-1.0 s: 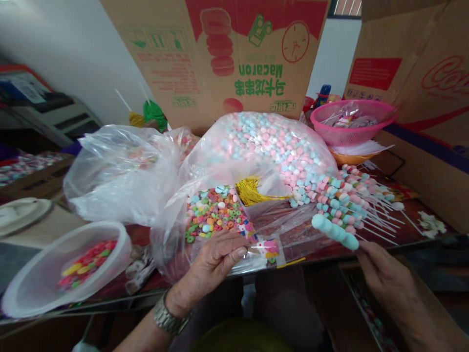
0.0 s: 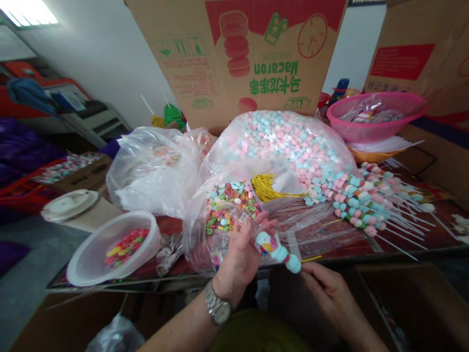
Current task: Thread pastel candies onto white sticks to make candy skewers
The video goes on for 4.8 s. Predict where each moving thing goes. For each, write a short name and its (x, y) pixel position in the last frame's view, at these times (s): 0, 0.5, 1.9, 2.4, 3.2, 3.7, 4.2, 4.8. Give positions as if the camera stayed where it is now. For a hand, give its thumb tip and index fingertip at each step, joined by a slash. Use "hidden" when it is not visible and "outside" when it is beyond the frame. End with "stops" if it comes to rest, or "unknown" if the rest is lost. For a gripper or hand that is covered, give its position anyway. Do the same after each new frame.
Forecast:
mostly blue candy skewer: (281, 254) (262, 253) (266, 252) (261, 252) (253, 226) (247, 217) (254, 258) (232, 292)
clear printed candy wrapper: (259, 237) (250, 236) (254, 234) (253, 234) (252, 225) (246, 216) (254, 257) (230, 294)
left hand: (253, 219)/(252, 206) (244, 214)/(254, 210) (244, 206)/(251, 211) (237, 207)/(253, 220) (272, 233)/(278, 249) (279, 245)/(289, 258) (268, 256)/(272, 254) (268, 262)/(261, 284)
right hand: (301, 275)/(295, 281) (276, 275)/(279, 295) (284, 272)/(283, 284) (280, 281)/(274, 286) (275, 265)/(266, 269) (279, 249)/(270, 252) (292, 246)/(288, 242) (267, 265)/(251, 250)

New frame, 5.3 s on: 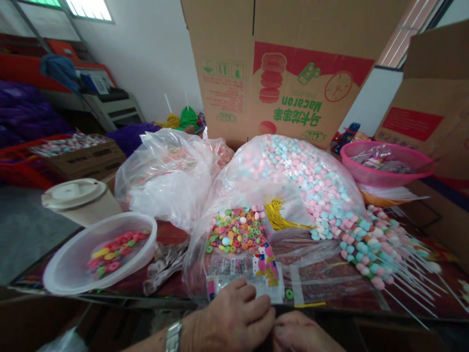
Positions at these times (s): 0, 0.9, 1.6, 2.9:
mostly blue candy skewer: (242, 321) (242, 300) (259, 306) outside
clear printed candy wrapper: (240, 324) (241, 303) (258, 309) outside
gold twist tie: hidden (296, 214) (315, 271) (288, 316)
left hand: (269, 327)/(276, 327) (258, 271)/(259, 280) (276, 279)/(276, 285) (290, 322)/(286, 330)
right hand: (279, 324)/outside (293, 217)/(288, 224) (327, 263)/(320, 264) (285, 324)/(276, 311)

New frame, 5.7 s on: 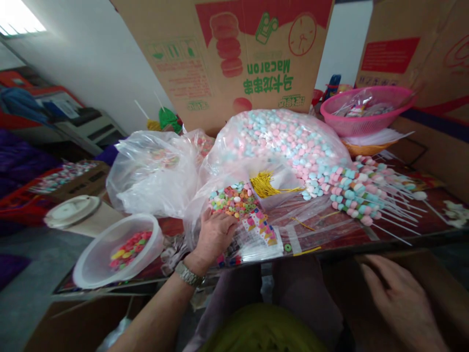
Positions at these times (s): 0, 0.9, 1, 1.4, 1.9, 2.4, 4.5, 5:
pink, white and blue candy skewer: hidden hidden hidden hidden (310, 225) (337, 230) (317, 260) (273, 248)
clear printed candy wrapper: (250, 227) (292, 250) (292, 246) (278, 227) (272, 233) (274, 243) (284, 255) (260, 234)
left hand: (237, 224)/(238, 226) (290, 253)/(290, 259) (290, 251)/(288, 255) (272, 235)/(279, 231) (264, 237)/(274, 232) (266, 246)/(277, 242) (283, 251)/(277, 262) (252, 211)/(253, 200)
right hand: (347, 262)/(345, 253) (299, 248)/(302, 259) (298, 243)/(304, 259) (371, 190)/(368, 194) (357, 237)/(343, 231) (378, 248)/(366, 238) (368, 270)/(349, 264) (296, 270)/(297, 285)

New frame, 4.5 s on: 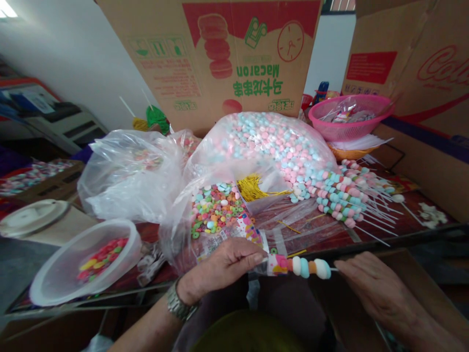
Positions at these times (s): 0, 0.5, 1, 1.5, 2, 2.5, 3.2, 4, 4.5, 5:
pink, white and blue candy skewer: (300, 266) (256, 255) (253, 249) (239, 230) (242, 235) (239, 237) (242, 230) (246, 264) (242, 295) (231, 313)
clear printed candy wrapper: (266, 263) (242, 242) (248, 238) (235, 223) (233, 226) (235, 229) (240, 227) (246, 263) (241, 298) (229, 315)
left hand: (264, 259)/(258, 271) (233, 218)/(237, 206) (264, 240)/(264, 239) (251, 219)/(251, 238) (228, 207)/(231, 214) (227, 211)/(242, 222) (267, 241)/(281, 258) (259, 270)/(257, 271) (262, 262)/(260, 279) (263, 289)/(257, 300)
right hand: (349, 274)/(331, 270) (280, 277)/(280, 293) (261, 270)/(264, 288) (251, 278)/(254, 301) (272, 276)/(267, 284) (271, 275)/(262, 269) (268, 265)/(260, 265) (273, 255)/(276, 268) (258, 256)/(262, 272) (264, 282)/(251, 276)

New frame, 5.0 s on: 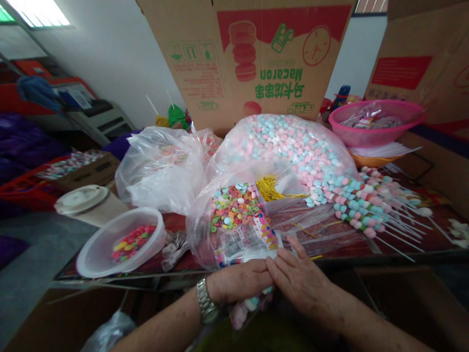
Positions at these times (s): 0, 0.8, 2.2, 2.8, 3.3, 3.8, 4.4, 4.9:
pink, white and blue candy skewer: (251, 303) (254, 266) (252, 284) (222, 293) (201, 269) (235, 230) (319, 238) hidden
clear printed candy wrapper: (249, 305) (253, 269) (250, 288) (220, 299) (200, 264) (236, 226) (321, 235) hidden
gold twist tie: (309, 234) (302, 225) (269, 252) (239, 250) (236, 255) (233, 261) hidden hidden
left hand: (282, 285)/(275, 295) (264, 241)/(261, 244) (266, 253)/(263, 251) (166, 232)/(205, 261) (164, 233)/(216, 239) (242, 262)/(255, 262) (286, 288)/(284, 298) (255, 229)/(249, 228)
right hand: (282, 278)/(268, 271) (302, 228)/(300, 235) (269, 261)/(269, 271) (241, 262)/(243, 278) (222, 299)/(221, 307) (230, 267)/(230, 287) (309, 244)/(308, 244) unknown

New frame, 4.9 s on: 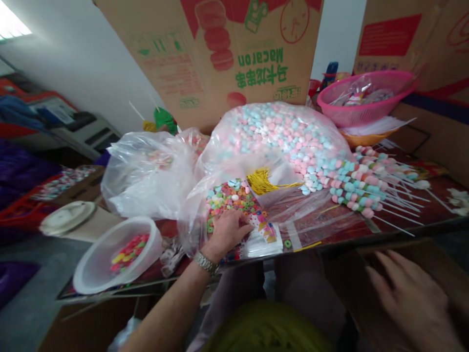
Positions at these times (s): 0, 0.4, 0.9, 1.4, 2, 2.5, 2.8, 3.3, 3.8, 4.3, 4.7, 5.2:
pink candy skewer with blue end: hidden hidden hidden hidden hidden hidden hidden (312, 234) (291, 236) (264, 237) (264, 235) (251, 224)
clear printed candy wrapper: (253, 227) (250, 240) (252, 242) (236, 222) (277, 240) (277, 229) (262, 230) (268, 235) (259, 219) (249, 221) (253, 222) (241, 215)
left hand: (251, 226)/(246, 225) (250, 245)/(253, 252) (253, 213)/(253, 217) (226, 218)/(226, 229) (273, 241)/(271, 249) (270, 234)/(272, 243) (253, 236)/(263, 230) (255, 236)/(267, 232) (242, 216)/(225, 192) (251, 199)/(260, 204) (261, 213)/(274, 224) (254, 203)/(258, 213)

